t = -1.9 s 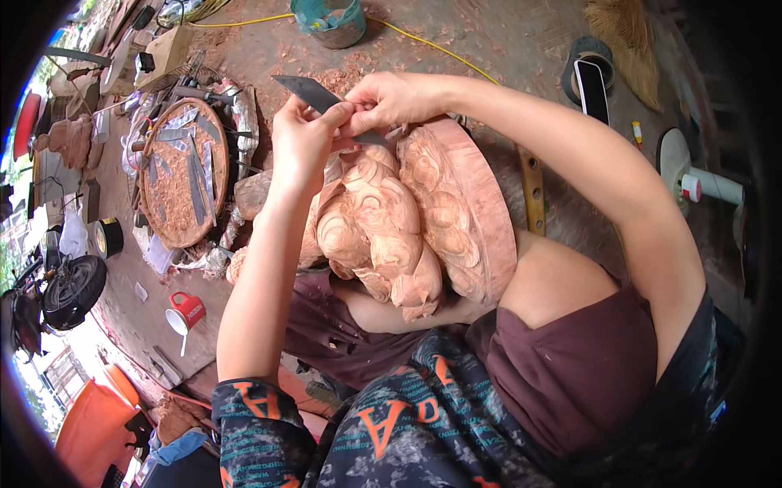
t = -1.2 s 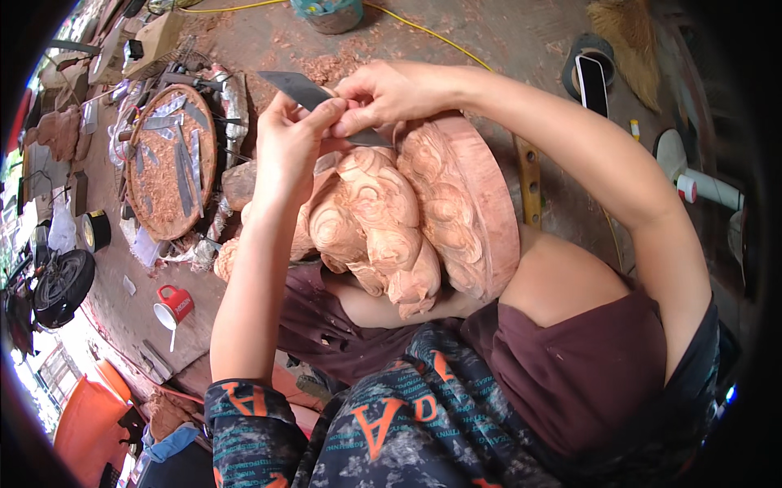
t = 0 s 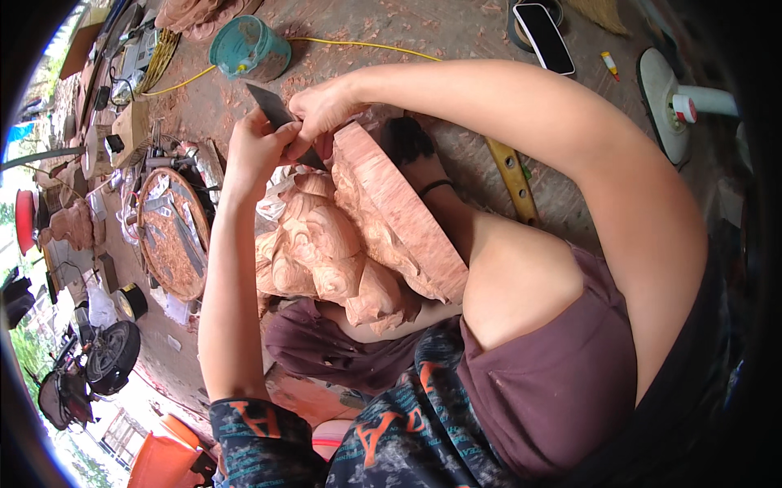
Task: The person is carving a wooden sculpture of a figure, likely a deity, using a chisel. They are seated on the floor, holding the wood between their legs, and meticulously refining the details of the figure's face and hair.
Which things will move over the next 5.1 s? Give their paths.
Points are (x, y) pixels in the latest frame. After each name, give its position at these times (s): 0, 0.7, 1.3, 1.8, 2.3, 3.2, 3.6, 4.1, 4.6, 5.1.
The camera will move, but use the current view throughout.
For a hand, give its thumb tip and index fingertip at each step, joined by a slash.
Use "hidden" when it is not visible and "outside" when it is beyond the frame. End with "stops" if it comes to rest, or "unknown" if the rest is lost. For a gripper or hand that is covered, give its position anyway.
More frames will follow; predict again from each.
wide dark pointed scraper blade: (285, 123) (219, 227) (269, 158) (272, 169) (311, 269) (301, 285) (336, 325) (319, 328) (291, 291) (282, 295)
left hand: (296, 120)/(296, 116) (238, 215)/(224, 195) (289, 160)/(282, 146) (308, 187)/(299, 163) (339, 277)/(324, 266) (326, 278)/(317, 271) (347, 297)/(339, 309) (340, 306)/(326, 313) (321, 280)/(292, 274) (309, 275)/(282, 273)
right hand: (289, 165)/(301, 153) (346, 200)/(337, 202) (311, 223)/(280, 192) (331, 239)/(301, 188) (354, 278)/(315, 271) (342, 286)/(307, 294) (364, 297)/(339, 300) (352, 308)/(322, 323) (356, 293)/(319, 298) (368, 310)/(330, 319)

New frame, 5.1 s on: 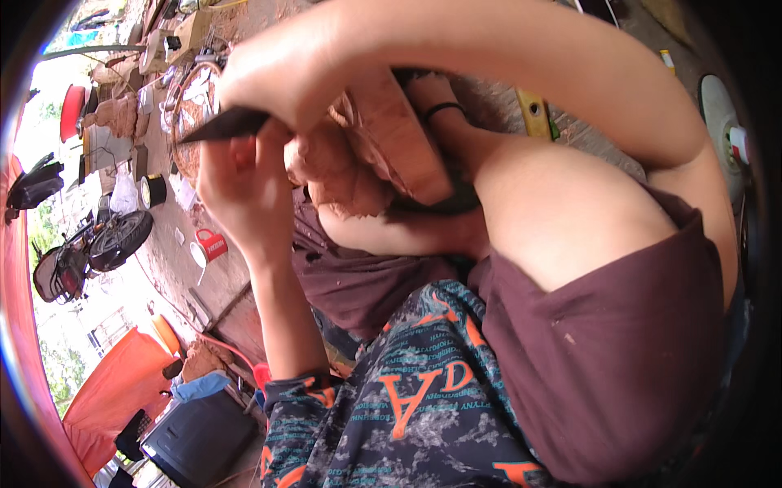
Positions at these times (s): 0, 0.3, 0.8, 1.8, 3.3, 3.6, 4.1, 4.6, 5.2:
wide dark pointed scraper blade: (241, 122) (240, 114) (288, 167) (282, 97) (256, 68) (255, 70) (250, 132) (241, 98) (236, 122)
left hand: (278, 117)/(251, 106) (285, 107)/(268, 103) (307, 156)/(292, 147) (305, 117)/(298, 99) (282, 79)/(271, 58) (280, 81)/(269, 63) (277, 130)/(256, 102) (271, 97)/(252, 75) (266, 115)/(239, 92)
right hand: (324, 167)/(283, 171) (320, 152)/(279, 158) (310, 167)/(258, 167) (328, 148)/(280, 126) (317, 112)/(264, 104) (314, 106)/(269, 95) (318, 132)/(274, 123) (311, 116)/(280, 107) (321, 123)/(279, 123)

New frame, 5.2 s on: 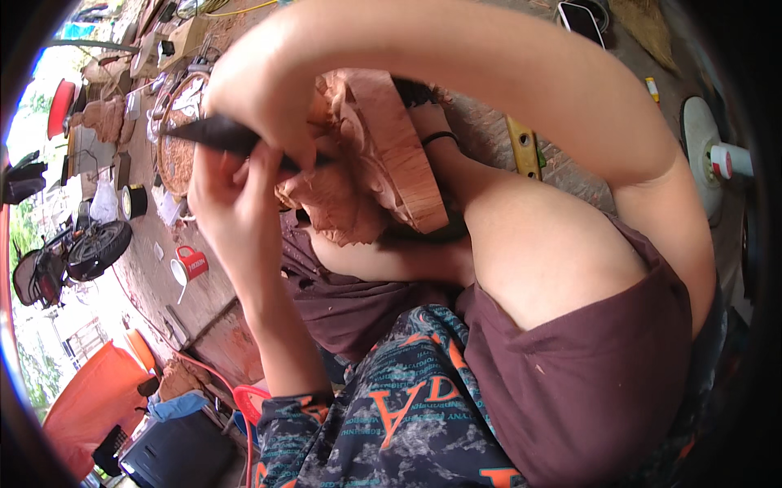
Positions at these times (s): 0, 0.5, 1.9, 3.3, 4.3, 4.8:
wide dark pointed scraper blade: (238, 139) (244, 157) (187, 149) hidden hidden hidden
narrow flat steel blade: hidden hidden hidden (413, 238) (378, 213) (361, 201)
left hand: (271, 135)/(243, 109) (270, 152)/(243, 123) (192, 154)/(191, 151) (497, 380)/(489, 332) (468, 308)/(448, 275) (491, 302)/(465, 269)
right hand: (321, 147)/(278, 143) (308, 159)/(272, 156) outside (409, 246)/(400, 214) (391, 265)/(418, 194) (384, 274)/(405, 197)

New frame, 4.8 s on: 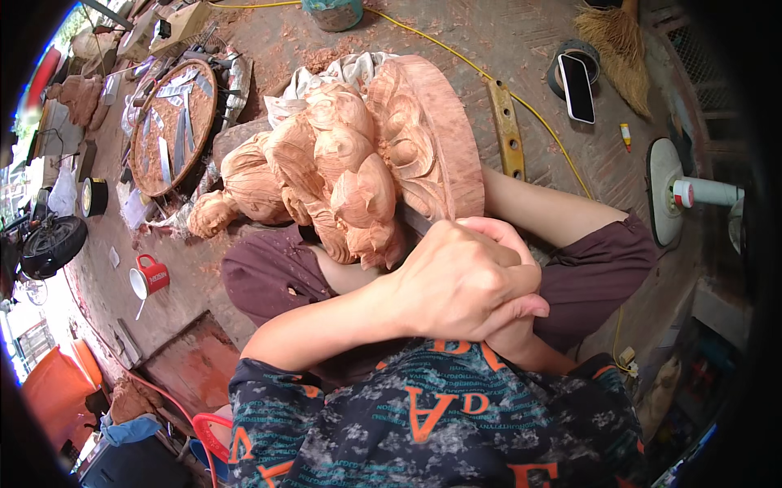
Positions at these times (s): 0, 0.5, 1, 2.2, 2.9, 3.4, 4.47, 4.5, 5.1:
narrow flat steel blade: (415, 221) (428, 225) (424, 230) (426, 232) (431, 231) (421, 238) (416, 202) (416, 210) (410, 197)
left hand: (539, 316)/(514, 289) (535, 343)/(514, 311) (539, 352)/(511, 321) (537, 337)/(487, 313) (490, 337)/(468, 321) (507, 357)/(466, 332) (559, 305)/(538, 262) (555, 297)/(532, 256) (556, 283)/(531, 253)
right hand: (438, 296)/(463, 221) (447, 299)/(467, 221) (449, 277)/(460, 191) (505, 349)/(484, 236) (475, 294)/(483, 221) (427, 322)/(460, 259) (490, 261)/(492, 211) (489, 264)/(491, 214) (482, 263)/(492, 207)

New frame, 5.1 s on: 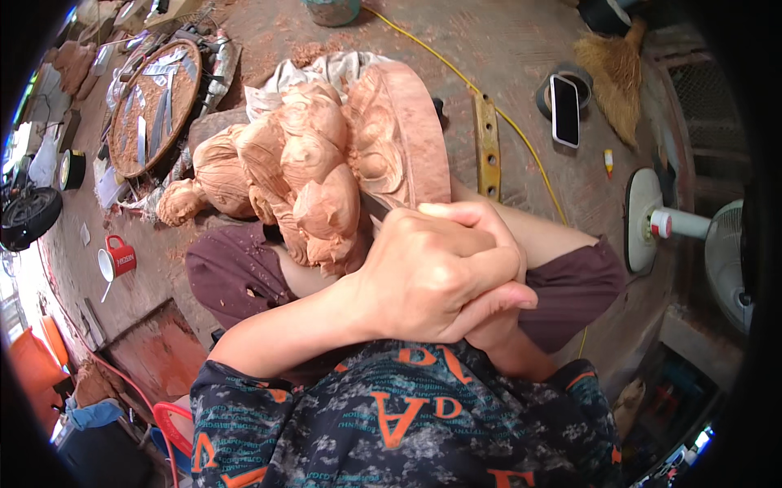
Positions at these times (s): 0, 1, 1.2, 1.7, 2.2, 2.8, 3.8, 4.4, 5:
narrow flat steel blade: (376, 209) (388, 229) (387, 218) (410, 221) (398, 223) (380, 215) (404, 216) (385, 229) (383, 232)
left hand: (520, 311)/(497, 277) (504, 347)/(466, 323) (488, 347)/(452, 311) (467, 351)/(419, 317) (526, 352)/(464, 323) (561, 288)/(517, 279) (573, 297)/(536, 278) (568, 318)/(531, 290) (547, 332)/(503, 306)
right hand: (445, 283)/(462, 225) (419, 296)/(447, 221) (404, 301)/(430, 225) (394, 327)/(442, 245) (431, 334)/(449, 240) (445, 222)/(448, 176) (497, 238)/(495, 208) (490, 229)/(483, 205) (469, 266)/(462, 220)

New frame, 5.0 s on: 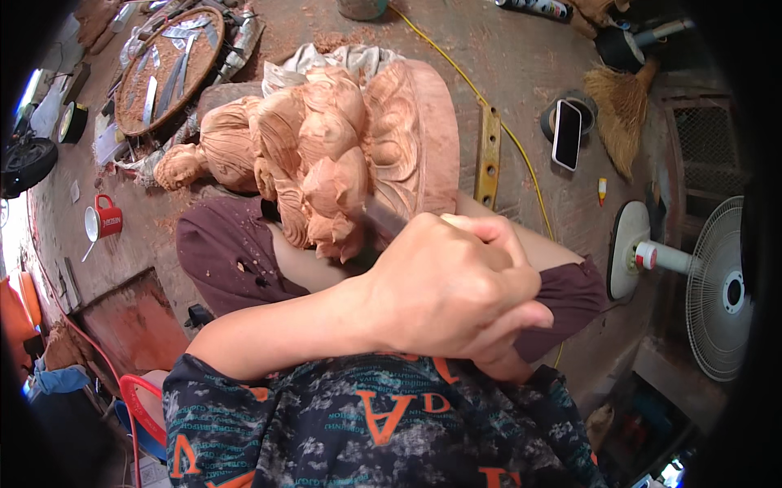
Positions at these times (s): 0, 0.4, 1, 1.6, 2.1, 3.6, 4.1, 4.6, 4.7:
narrow flat steel blade: (387, 221) (362, 285) (376, 230) (390, 173) (387, 182) (381, 174) (385, 161) (391, 165) (388, 153)
left hand: (535, 331)/(495, 303) (474, 390)/(446, 368) (426, 327)/(361, 321) (527, 281)/(478, 247) (551, 206)/(527, 205) (560, 210)/(520, 203) (562, 194)/(528, 191) (588, 184)/(546, 183) (576, 160)/(540, 167)
right hand: (465, 264)/(463, 220) (416, 371)/(394, 297) (512, 466)/(492, 474) (430, 251)/(453, 163) (490, 215)/(478, 159) (511, 208)/(470, 154) (510, 195)/(478, 141) (528, 175)/(496, 122) (523, 172)/(488, 121)

